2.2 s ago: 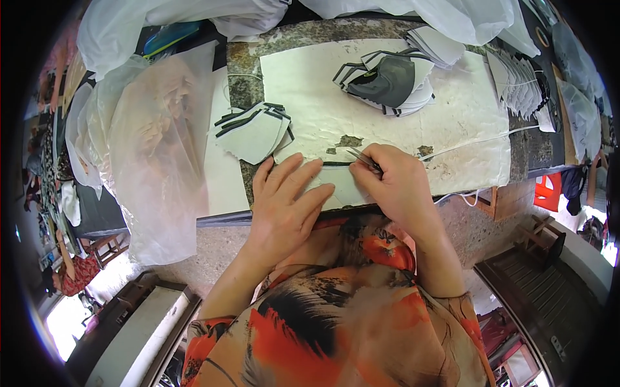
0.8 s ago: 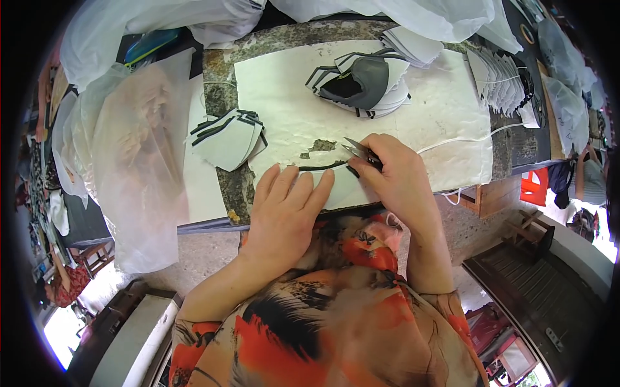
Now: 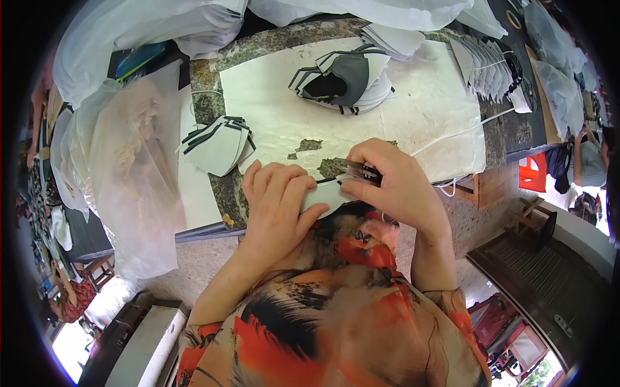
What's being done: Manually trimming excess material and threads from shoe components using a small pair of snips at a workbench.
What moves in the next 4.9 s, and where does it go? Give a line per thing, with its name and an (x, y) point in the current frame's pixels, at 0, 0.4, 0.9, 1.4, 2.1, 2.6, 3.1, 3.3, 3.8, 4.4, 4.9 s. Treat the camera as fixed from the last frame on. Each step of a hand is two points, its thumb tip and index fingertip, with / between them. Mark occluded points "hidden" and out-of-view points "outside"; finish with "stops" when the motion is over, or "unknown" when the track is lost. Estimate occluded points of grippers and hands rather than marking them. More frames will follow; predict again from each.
small black thread snips: (358, 171) (343, 185) (370, 184) (363, 167) (359, 164) (363, 164) (365, 163) (357, 160) (361, 115) (379, 149) (396, 125)
pale gray shoe piece with black edge: (327, 196) (326, 202) (323, 214) (327, 203) (336, 197) (343, 196) (345, 192) (344, 193) (217, 148) stops
pale gray shoe piece with black edge: hidden hidden hidden hidden hidden hidden hidden hidden hidden (341, 101) (342, 125)
pale gray shoe piece with black back: hidden hidden hidden hidden hidden hidden hidden hidden hidden (349, 95) (343, 125)
long thin white tape: (450, 134) (444, 142) (459, 139) (469, 136) (466, 123) (462, 123) (478, 108) stops
left hand: (320, 207)/(311, 182) (325, 212)/(319, 183) (330, 193)/(319, 194) (327, 175)/(325, 175) (336, 172)/(332, 169) (340, 170)/(339, 165) (344, 166)/(344, 164) (339, 169)/(339, 166) (217, 121)/(204, 90) (319, 110)/(295, 81) (332, 121)/(342, 97)
right hand: (350, 185)/(357, 166) (340, 198)/(344, 176) (357, 201)/(356, 176) (364, 175)/(369, 166) (355, 177)/(360, 159) (356, 179)/(363, 158) (358, 179)/(363, 157) (356, 175)/(359, 155) (372, 117)/(353, 91) (358, 132)/(352, 116) (364, 126)/(364, 105)

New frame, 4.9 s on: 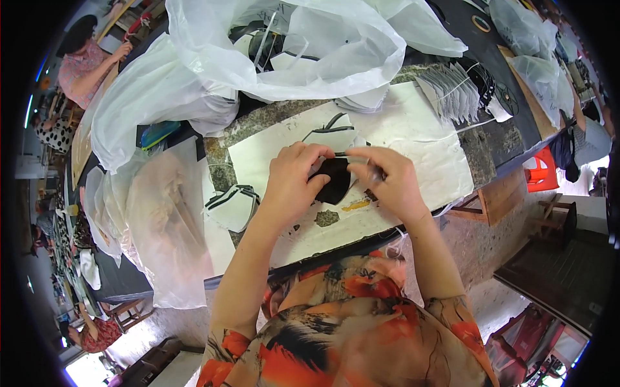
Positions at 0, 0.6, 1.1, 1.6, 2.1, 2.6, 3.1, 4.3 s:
small black thread snips: (376, 172) (361, 158) (366, 191) (382, 196) (441, 179) (372, 218) (377, 218) (331, 222)
pale gray shoe piece with black edge: (331, 180) (333, 183) (329, 205) (342, 203) (323, 211) (329, 223) (333, 224) (322, 239)
pale gray shoe piece with black back: (334, 180) (335, 185) (333, 205) (348, 201) (371, 172) (341, 122) stops
long thin white tape: (446, 135) (446, 135) (446, 135) (446, 135) (446, 135) (446, 135) (426, 169) (404, 178)
left hand: (325, 178)/(330, 156) (327, 175)/(327, 165) (317, 200)/(315, 194) (355, 216)/(344, 187) (304, 219)/(298, 203) (309, 227)/(306, 211) (336, 215)/(339, 213) (318, 248)/(317, 233)
right hand: (349, 179)/(345, 161) (353, 161)/(356, 151) (344, 196)/(345, 186) (358, 203)/(356, 198) (404, 173)/(403, 173) (357, 205)/(337, 183) (358, 223)/(343, 193) (328, 225)/(334, 218)

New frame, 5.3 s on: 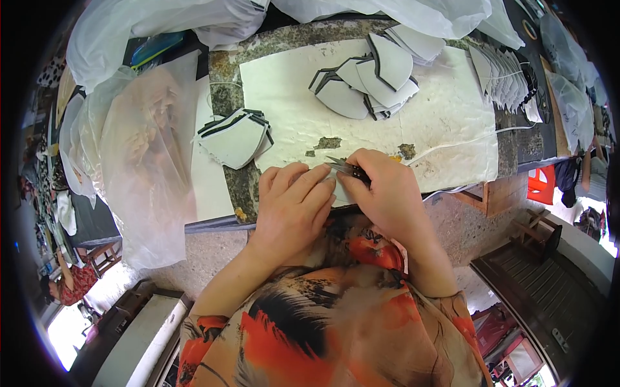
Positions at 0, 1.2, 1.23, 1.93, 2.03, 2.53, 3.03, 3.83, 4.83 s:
small black thread snips: (350, 169) (378, 160) (379, 160) (370, 156) (370, 155) (377, 152) (385, 147) (389, 145) (398, 152)
pale gray shoe piece with black edge: (339, 191) (353, 185) (353, 185) (350, 184) (351, 185) (355, 182) (358, 180) (368, 181) (353, 186)
long thin white tape: (450, 145) (459, 146) (459, 145) (460, 140) (460, 141) (469, 136) (482, 137) (475, 136) (478, 141)
left hand: (329, 196)/(330, 182) (334, 199)/(336, 181) (334, 199)/(336, 181) (329, 197)/(336, 169) (330, 198)/(337, 169) (329, 195)/(342, 169) (327, 198)/(349, 168) (332, 196)/(363, 164) (349, 205)/(340, 161)
right hand: (346, 175)/(357, 169) (366, 169)/(379, 167) (366, 168)/(379, 165) (368, 166)/(378, 165) (368, 165)/(377, 165) (373, 161)/(384, 161) (380, 156)/(391, 153) (385, 150)/(392, 150) (388, 160)/(396, 155)

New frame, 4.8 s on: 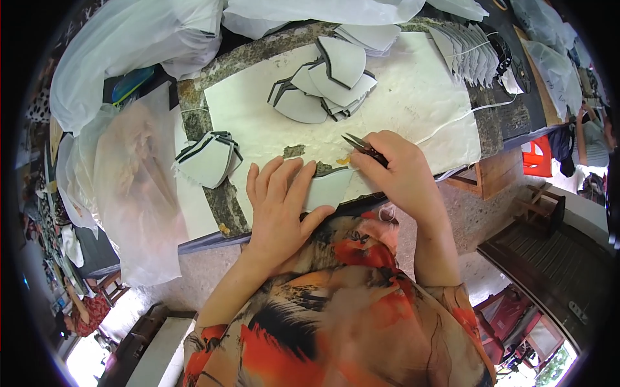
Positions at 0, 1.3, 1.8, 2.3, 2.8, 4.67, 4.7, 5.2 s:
small black thread snips: (366, 149) (365, 156) (411, 175) (337, 164) (329, 167) (350, 164) (358, 158) (362, 179)
pale gray shoe piece with black edge: (327, 190) (320, 195) (307, 205) (297, 211) (300, 212) (304, 211) (307, 203) (295, 211)
long thin white tape: (448, 123) (445, 123) (428, 131) (412, 126) (413, 124) (446, 133) stops
left hand: (327, 208)/(311, 166) (295, 173)/(305, 149) (322, 183)/(320, 176) (311, 186)/(317, 172) (311, 186)/(318, 173) (306, 210)/(295, 144) (305, 209)/(293, 144) (284, 205)/(288, 183)
right hand: (356, 159)/(365, 152) (351, 185)/(359, 174) (403, 166)/(390, 147) (345, 164)/(335, 174) (336, 165)/(324, 188) (325, 181)/(327, 173) (330, 174)/(332, 167) (361, 176)/(342, 179)

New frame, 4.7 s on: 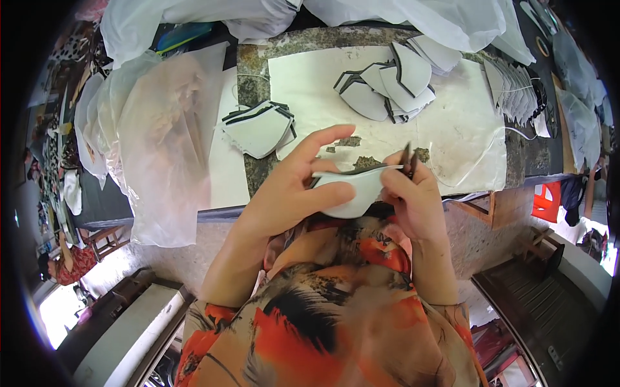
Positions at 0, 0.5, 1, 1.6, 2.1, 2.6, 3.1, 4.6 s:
small black thread snips: (409, 162) (411, 181) (374, 193) (373, 194) (397, 177) (464, 152) (484, 103) (415, 214)
pale gray shoe piece with black edge: (351, 193) (341, 199) (338, 210) (341, 209) (345, 203) (425, 162) (449, 116) (449, 116)
pale gray shoe piece with black back: (413, 69) (413, 69) (413, 69) (413, 69) (413, 69) (413, 69) (406, 80) (372, 164)
left hand: (358, 198)/(353, 134) (339, 189)/(344, 169) (346, 209)/(354, 192) (351, 204)/(356, 193) (355, 198)/(357, 184) (370, 163)/(368, 143) (400, 79)/(380, 59) (384, 213)/(384, 204)
right hand: (380, 171)/(382, 164) (412, 179)/(391, 178) (370, 205)/(369, 185) (370, 206)/(368, 185) (386, 187)/(385, 175) (441, 148)/(440, 153) (468, 107)/(465, 98) (407, 217)/(416, 206)

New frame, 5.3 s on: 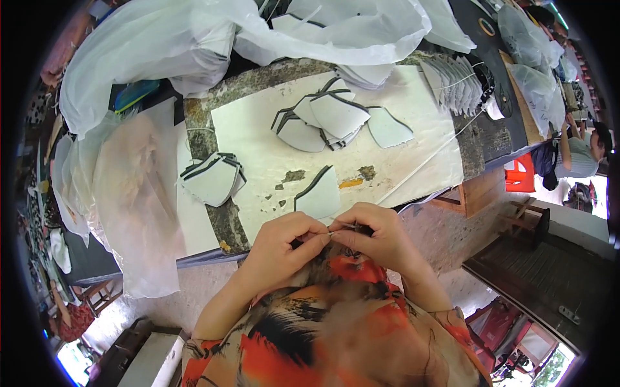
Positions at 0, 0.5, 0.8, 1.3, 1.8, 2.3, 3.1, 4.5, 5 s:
small black thread snips: (356, 228) (354, 222) (342, 237) (318, 201) (318, 200) (331, 192) (343, 186) (359, 178) (356, 191)
pale gray shoe piece with black back: (319, 195) (319, 199) (320, 206) (309, 215) (309, 215) (315, 214) (327, 211) (334, 206) (327, 215)
long thin white tape: (428, 158) (418, 161) (417, 173) (406, 159) (406, 159) (406, 154) (410, 151) (423, 149) (421, 155)
left hand: (323, 241)/(323, 235) (311, 237)/(316, 218) (306, 245)/(313, 224) (309, 240)/(311, 220) (307, 240)/(310, 222) (309, 233)/(311, 218) (311, 232)/(318, 201) (323, 228)/(318, 188) (325, 231)/(316, 198)
right hand: (336, 237)/(336, 224) (331, 230)/(334, 225) (318, 244)/(323, 239) (314, 205)/(317, 199) (316, 204)/(322, 197) (326, 200)/(331, 196) (338, 190)/(344, 189) (350, 183)/(358, 180) (346, 201)/(348, 195)

